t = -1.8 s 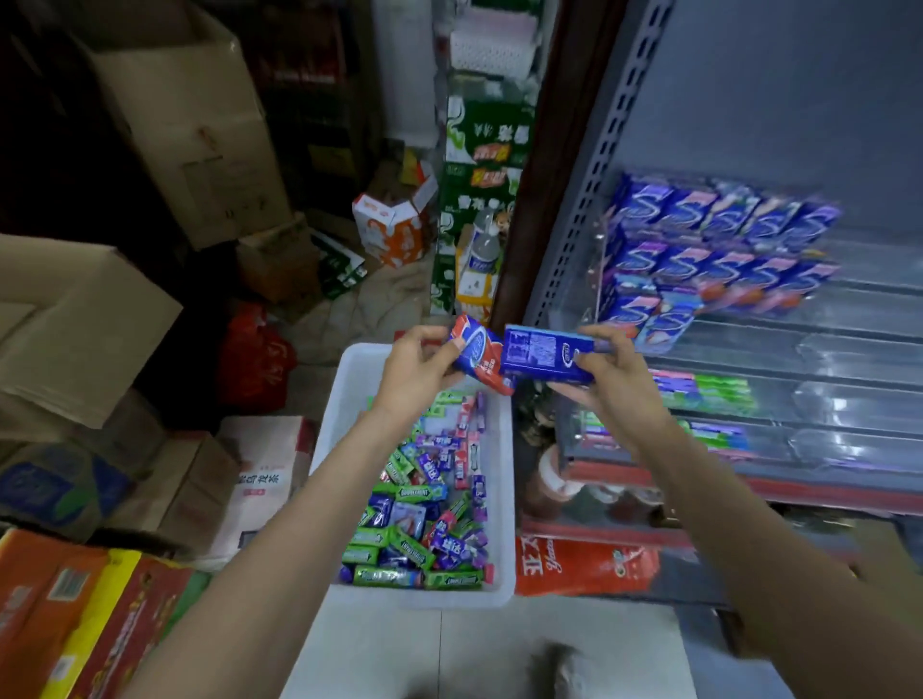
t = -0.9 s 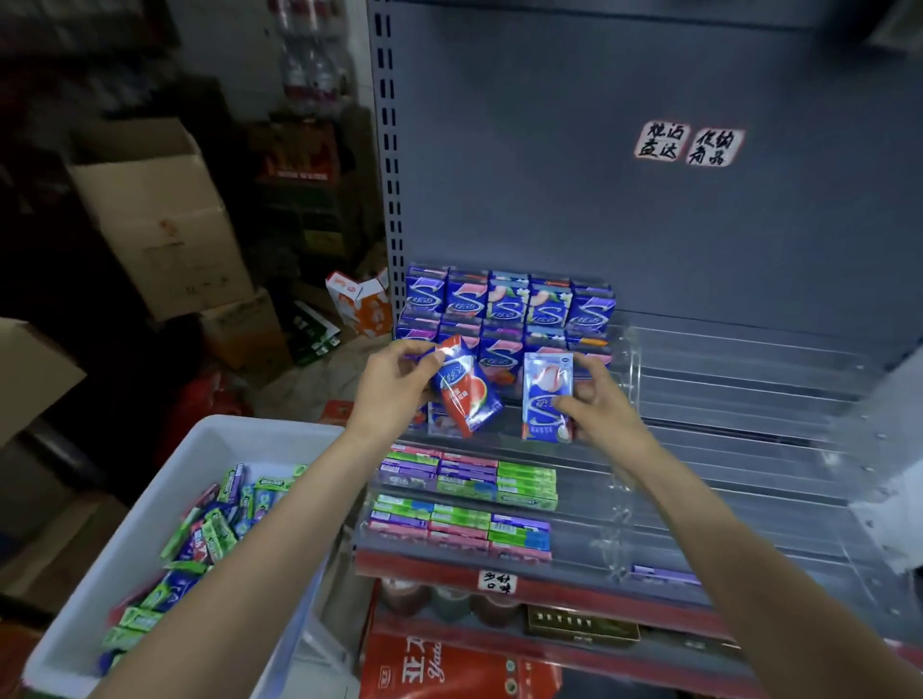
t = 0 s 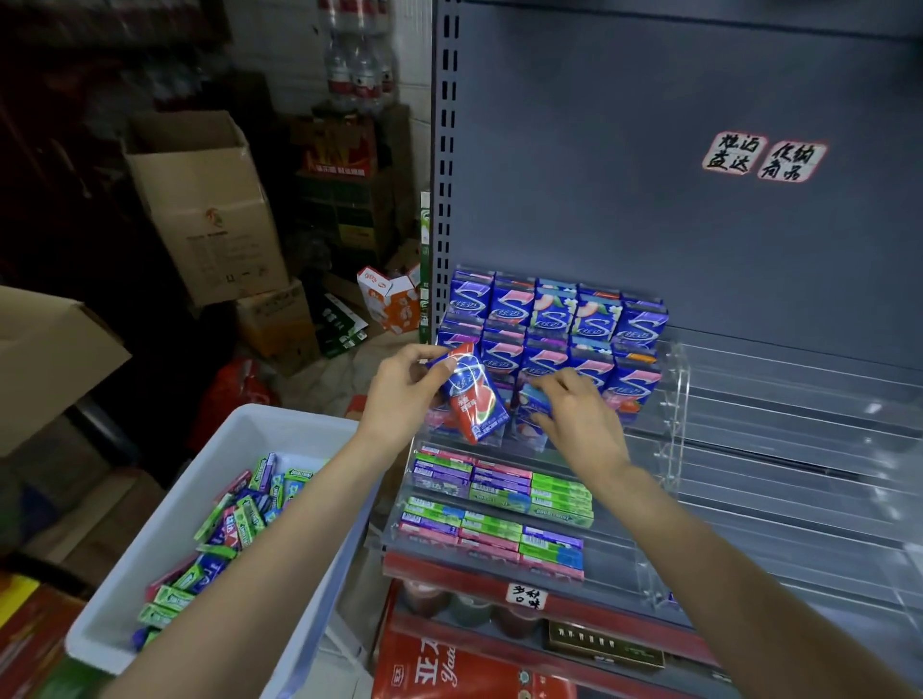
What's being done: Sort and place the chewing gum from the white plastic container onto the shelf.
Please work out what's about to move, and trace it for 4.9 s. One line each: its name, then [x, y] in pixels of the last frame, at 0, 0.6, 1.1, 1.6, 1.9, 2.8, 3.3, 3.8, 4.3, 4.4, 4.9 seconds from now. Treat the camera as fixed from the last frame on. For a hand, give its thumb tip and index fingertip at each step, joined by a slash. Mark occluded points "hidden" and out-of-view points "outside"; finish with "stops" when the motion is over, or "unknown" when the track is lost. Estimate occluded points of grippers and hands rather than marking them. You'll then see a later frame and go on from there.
red and blue watermelon gum box: [473, 393] [485, 395] [558, 403] [533, 419] stops
purple gum stick pack: hidden hidden hidden hidden hidden hidden hidden [294, 514] [294, 482] [291, 465] [390, 423]
purple gum stick pack: hidden hidden hidden hidden hidden hidden hidden hidden hidden [292, 494] [386, 455]
green Doublemint gum stick pack: hidden hidden hidden hidden hidden hidden hidden hidden [244, 494] [252, 469] [346, 430]
green Doublemint gum stick pack: hidden hidden hidden hidden hidden hidden hidden hidden hidden [235, 470] [341, 425]
left hand: [448, 357]/[445, 351] [457, 357]/[457, 351] [503, 373]/[508, 352] [484, 410]/[497, 370] [484, 403]/[497, 367] [217, 487]/[226, 478] [238, 519]/[263, 488] [238, 522]/[255, 504] [237, 488]/[246, 482] [233, 470]/[242, 468] [328, 437]/[342, 431]
right hand: [537, 411]/[532, 370] [546, 406]/[545, 373] [565, 395]/[566, 358] [547, 413]/[547, 384] [539, 415]/[546, 387] [282, 494]/[288, 480] [289, 523]/[309, 494] [296, 528]/[305, 505] [288, 496]/[299, 484] [284, 479]/[293, 467] [379, 437]/[377, 429]

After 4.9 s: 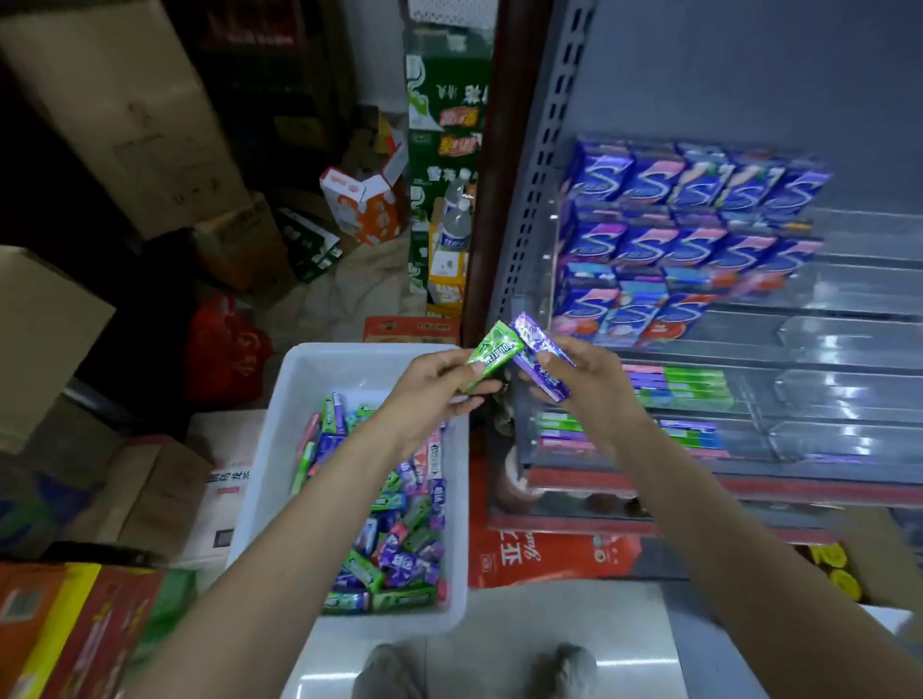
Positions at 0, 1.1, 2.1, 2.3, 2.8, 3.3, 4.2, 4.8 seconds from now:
purple gum stick pack: [539, 339] [845, 404] [891, 411] [869, 425] [801, 448] stops
purple gum stick pack: [542, 375] [851, 443] [898, 422] [866, 425] [846, 428] [842, 428] [920, 406] [849, 436]
green Doublemint gum stick pack: [492, 355] [825, 400] [883, 398] [849, 400] [828, 402] [825, 403] [886, 391] [863, 399]
green Doublemint gum stick pack: [485, 350] [811, 381] [870, 381] [835, 383] [816, 386] [812, 388] [873, 372] [849, 382]
left hand: [474, 365]/[486, 357] [827, 415]/[820, 414] [888, 402]/[894, 406] [867, 406]/[845, 407] [852, 411]/[812, 409] [850, 413]/[809, 410] [897, 397]/[886, 396] [882, 405]/[850, 400]
right hand: [531, 357]/[520, 348] [847, 430]/[849, 416] [911, 424]/[911, 385] [884, 432]/[915, 420] [856, 447]/[833, 438] [847, 446]/[825, 435] [921, 414]/[918, 370] [883, 440]/[880, 428]

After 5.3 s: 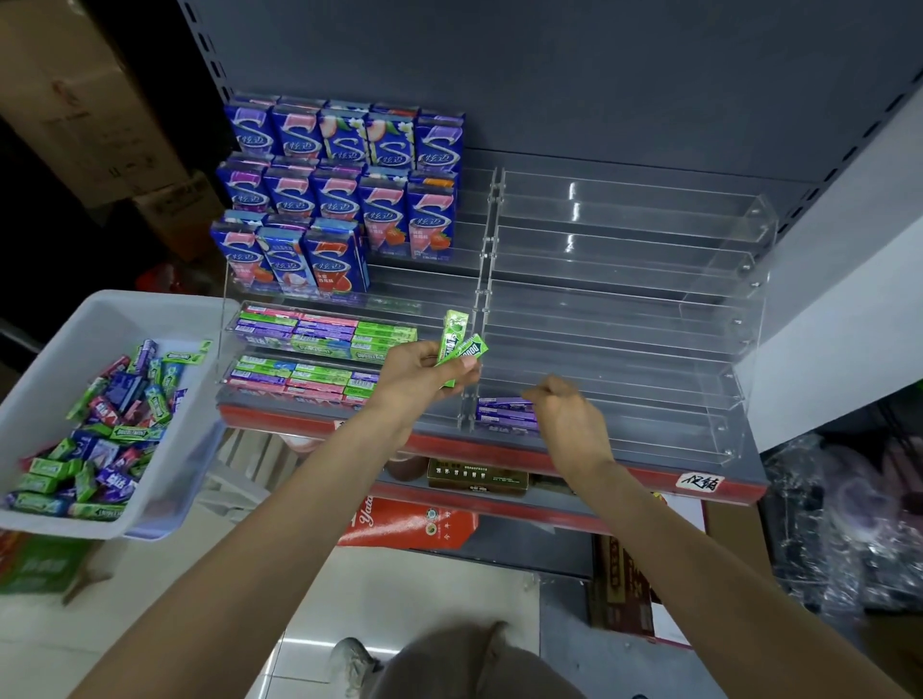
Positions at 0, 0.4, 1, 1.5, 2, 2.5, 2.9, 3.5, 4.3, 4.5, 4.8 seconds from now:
green Doublemint gum stick pack: [467, 353] [465, 354] [516, 375] [538, 395] [505, 397] stops
green Doublemint gum stick pack: [453, 333] [451, 336] [521, 344] [487, 351] [476, 363] [546, 396] [587, 425] [565, 429] hidden hidden hidden
left hand: [472, 359]/[456, 352] [469, 361]/[463, 356] [518, 363]/[520, 364] [470, 353]/[488, 357] [464, 368]/[477, 366] [523, 401]/[524, 388] [487, 426]/[525, 402] [509, 411]/[521, 387] [78, 400]/[89, 399] [55, 419]/[67, 402] [80, 431]/[76, 388]
right hand: [550, 422]/[528, 388] [538, 404]/[526, 388] [537, 363]/[535, 346] [567, 397]/[562, 387] [543, 412]/[532, 401] [543, 398]/[536, 380] [598, 424]/[590, 418] [556, 415]/[549, 412] [141, 382]/[140, 382] [122, 396]/[135, 383] [97, 396]/[122, 367]

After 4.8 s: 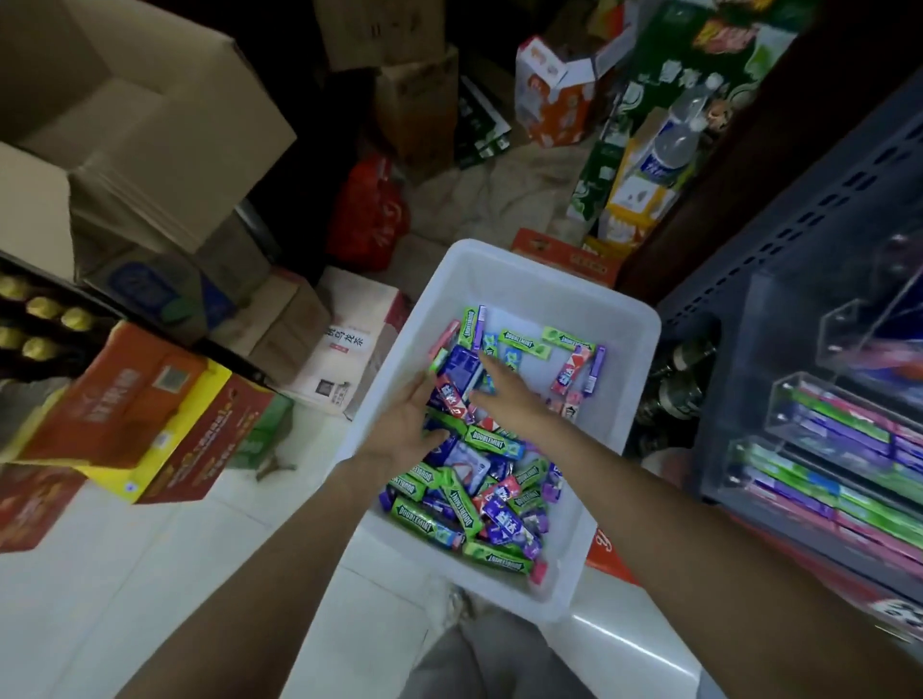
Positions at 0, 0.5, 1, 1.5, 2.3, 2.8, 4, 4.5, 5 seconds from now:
blue gum box with light blue front: [460, 370] [521, 378] [545, 381] outside outside outside hidden hidden hidden
dark blue floral gum box: hidden [439, 439] [445, 400] [837, 387] outside outside outside outside outside
left hand: [445, 429]/[433, 366] [443, 442]/[445, 407] [454, 415]/[450, 395] [833, 342]/[825, 322] outside outside outside outside [701, 474]/[704, 440]
right hand: [468, 392]/[479, 350] [531, 383]/[544, 374] [554, 391]/[562, 366] [882, 427]/[896, 364] outside outside outside outside [815, 496]/[794, 461]

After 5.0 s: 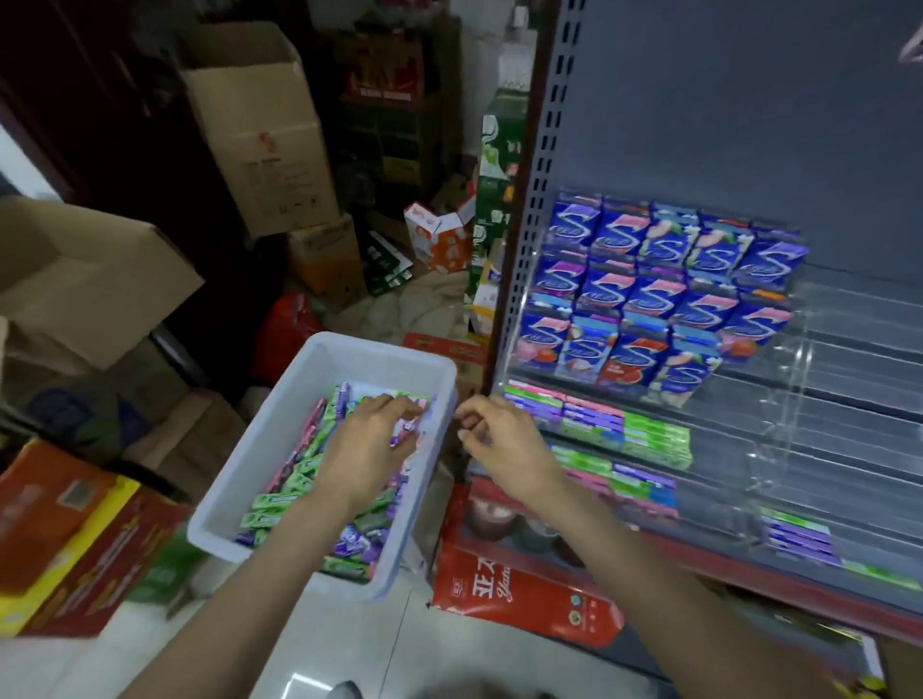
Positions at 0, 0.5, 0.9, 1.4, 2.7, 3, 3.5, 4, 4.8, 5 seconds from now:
pale blue peach gum box: [317, 501] [317, 501] [318, 497] [306, 494] [414, 332] [600, 329] [687, 329] [684, 355] [766, 378] [742, 385]
dark blue strawberry gum box: hidden hidden hidden [342, 503] [485, 335] [661, 342] [742, 370] [720, 372] [733, 354] hidden
left hand: [420, 435]/[423, 415] [282, 544]/[300, 485] [307, 512]/[320, 473] [302, 500]/[306, 484] [394, 325]/[385, 325] [577, 313]/[573, 315] [651, 310]/[644, 305] [651, 339]/[637, 323] [678, 378]/[703, 329] [678, 378]/[702, 329]
right hand: [470, 429]/[463, 413] [315, 543]/[328, 481] [328, 519]/[345, 474] [339, 489]/[351, 497] [480, 353]/[492, 329] [635, 370]/[660, 339] [747, 384]/[753, 370] [730, 381]/[749, 377] [766, 366]/[770, 340] [733, 375]/[737, 343]

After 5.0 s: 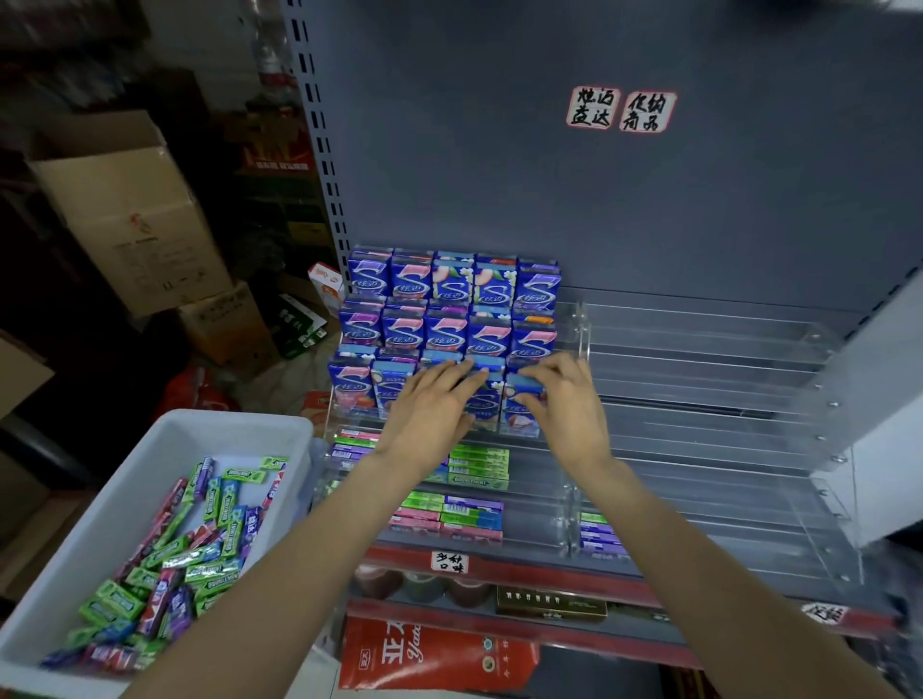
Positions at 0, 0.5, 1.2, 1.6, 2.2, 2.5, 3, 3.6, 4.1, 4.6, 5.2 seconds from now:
bunch of green and purple gum sticks: hidden hidden [198, 470] [198, 470] [198, 470] [193, 473] [197, 486] [219, 486] [220, 477] [191, 428] [443, 440]
bunch of green and blue gum sticks: hidden hidden hidden hidden [237, 480] [234, 483] [220, 494] [250, 480] [248, 476] [222, 416] [484, 439]
left hand: [471, 405]/[486, 356] [418, 412]/[422, 389] [167, 494]/[175, 471] [202, 494]/[211, 468] [193, 498]/[203, 464] [192, 494]/[194, 461] [188, 503]/[199, 473] [217, 498]/[198, 483] [212, 485]/[212, 486] [194, 442]/[202, 438] [450, 463]/[453, 443]
right hand: [522, 394]/[524, 364] [455, 411]/[454, 386] [217, 492]/[238, 458] [242, 485]/[263, 454] [235, 491]/[250, 478] [224, 497]/[245, 486] [214, 503]/[233, 493] [230, 484]/[248, 487] [231, 476]/[244, 477] [194, 418]/[209, 420] [454, 430]/[480, 401]

